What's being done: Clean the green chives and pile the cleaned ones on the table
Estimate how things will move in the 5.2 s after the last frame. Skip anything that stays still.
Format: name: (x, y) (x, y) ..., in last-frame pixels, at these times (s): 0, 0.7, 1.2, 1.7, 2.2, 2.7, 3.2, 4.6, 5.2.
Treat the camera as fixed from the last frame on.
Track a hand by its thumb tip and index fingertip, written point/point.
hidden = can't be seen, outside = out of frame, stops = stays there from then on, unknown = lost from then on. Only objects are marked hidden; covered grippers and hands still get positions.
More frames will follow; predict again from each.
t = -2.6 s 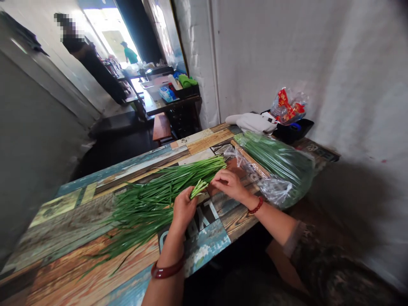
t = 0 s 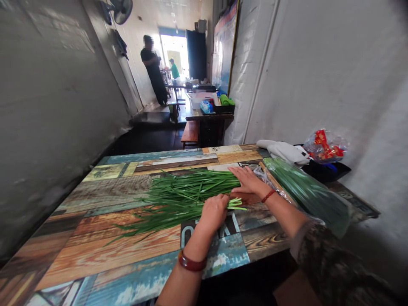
small bunch of green chives: (180, 216) (175, 215) (176, 214) (171, 213) (172, 209) (174, 204) (177, 204) (171, 211) (174, 208)
large pile of green chives: (198, 184) (187, 172) stops
left hand: (225, 204)/(229, 201) (219, 203)/(222, 199) (215, 201)/(219, 201) (208, 197)/(212, 192) (210, 196)/(213, 194) (211, 196)/(215, 189) (211, 184)/(212, 183) (213, 193)/(214, 193) (213, 196)/(215, 195)
right hand: (233, 192)/(229, 169) (220, 174)/(216, 160) (227, 167)/(225, 161) (240, 171)/(235, 172) (229, 182)/(226, 183) (231, 184)/(229, 182) (227, 186)/(226, 185) (227, 182)/(226, 186) (230, 178)/(227, 185)

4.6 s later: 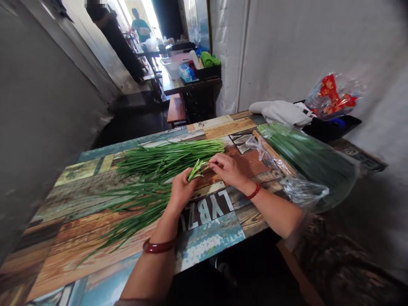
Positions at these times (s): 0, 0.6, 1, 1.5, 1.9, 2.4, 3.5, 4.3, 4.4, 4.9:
left hand: (197, 177)/(200, 177) (198, 181)/(201, 179) (196, 181)/(200, 178) (194, 186)/(200, 182) (193, 182)/(198, 178) (193, 182)/(198, 179) (190, 179)/(193, 173) (194, 181)/(198, 176) (193, 181)/(197, 175) (187, 180)/(191, 171)
right hand: (211, 164)/(210, 168) (214, 158)/(212, 166) (213, 160)/(213, 165) (213, 160)/(211, 164) (227, 150)/(223, 150) (221, 155)/(221, 155) (207, 169)/(208, 169) (207, 170)/(205, 171) (209, 164)/(207, 167) (214, 169)/(208, 166)

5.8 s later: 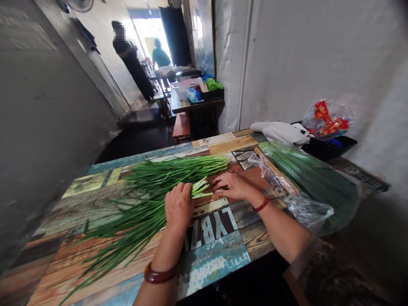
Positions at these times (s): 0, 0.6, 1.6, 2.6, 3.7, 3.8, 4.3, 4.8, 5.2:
left hand: (188, 197)/(192, 189) (198, 203)/(203, 196) (194, 195)/(196, 188) (200, 197)/(200, 191) (196, 196)/(197, 191) (198, 197)/(199, 191) (197, 199)/(202, 193) stops
right hand: (215, 194)/(215, 192) (227, 171)/(224, 170) (216, 183)/(216, 186) (210, 185)/(211, 188) (210, 184)/(212, 187) (209, 186)/(212, 188) (218, 180)/(219, 183) (228, 171)/(226, 167) (222, 172)/(219, 170)

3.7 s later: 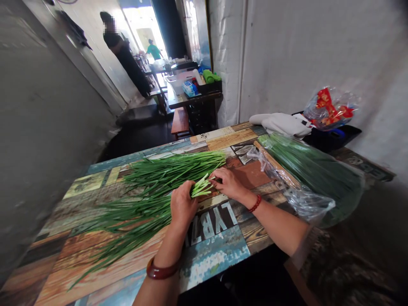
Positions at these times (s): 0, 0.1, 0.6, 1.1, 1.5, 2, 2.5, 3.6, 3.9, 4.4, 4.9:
right hand: (207, 180)/(211, 183) (207, 182)/(210, 184) (216, 176)/(218, 179) (227, 166)/(225, 163) (221, 168)/(218, 166) (223, 171)/(221, 171) (209, 179)/(208, 182) (212, 178)/(210, 180) (226, 161)/(221, 161) (224, 170)/(223, 170) (211, 176)/(213, 178)

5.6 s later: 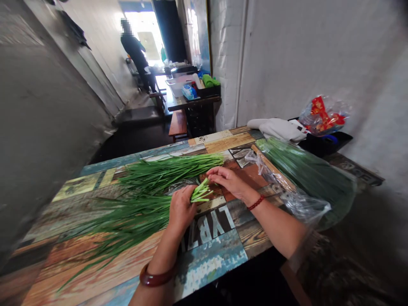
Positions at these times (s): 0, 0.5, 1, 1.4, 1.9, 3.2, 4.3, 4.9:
small bunch of green chives: (143, 219) (148, 214) (142, 220) (147, 215) (146, 216) (140, 221) (102, 257) outside
left hand: (195, 197)/(199, 192) (196, 199)/(201, 197) (194, 197)/(199, 192) (194, 198)/(200, 192) (196, 199)/(199, 198) (195, 200)/(199, 195) (178, 196)/(176, 179) (196, 215)/(196, 192)
right hand: (210, 177)/(207, 177) (208, 183)/(204, 185) (212, 176)/(209, 176) (211, 184)/(209, 186) (211, 177)/(210, 179) (211, 175)/(212, 182) (214, 193)/(207, 181) (200, 202)/(193, 200)

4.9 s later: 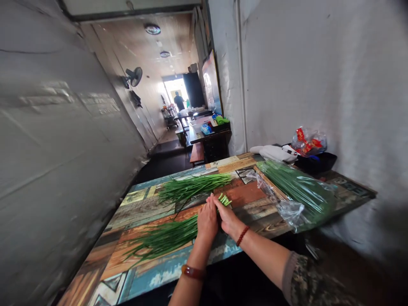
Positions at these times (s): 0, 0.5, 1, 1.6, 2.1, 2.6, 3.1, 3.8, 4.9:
small bunch of green chives: (178, 231) (185, 220) (189, 216) (189, 215) (163, 227) (111, 266) (119, 256) (143, 220) (143, 220)
left hand: (211, 210)/(211, 195) (170, 228)/(174, 208) (170, 208)/(167, 195) (218, 208)/(221, 191) (192, 211)/(194, 203) (150, 225)/(141, 220) (147, 222)/(139, 223) (211, 190)/(211, 185) (204, 188)/(205, 184)
right hand: (213, 198)/(210, 199) (226, 191)/(223, 197) (227, 193)/(222, 197) (228, 192)/(224, 196) (223, 196)/(217, 198) (219, 199)/(215, 202) (215, 202)/(212, 203) (219, 187)/(216, 187) (220, 186)/(218, 186)

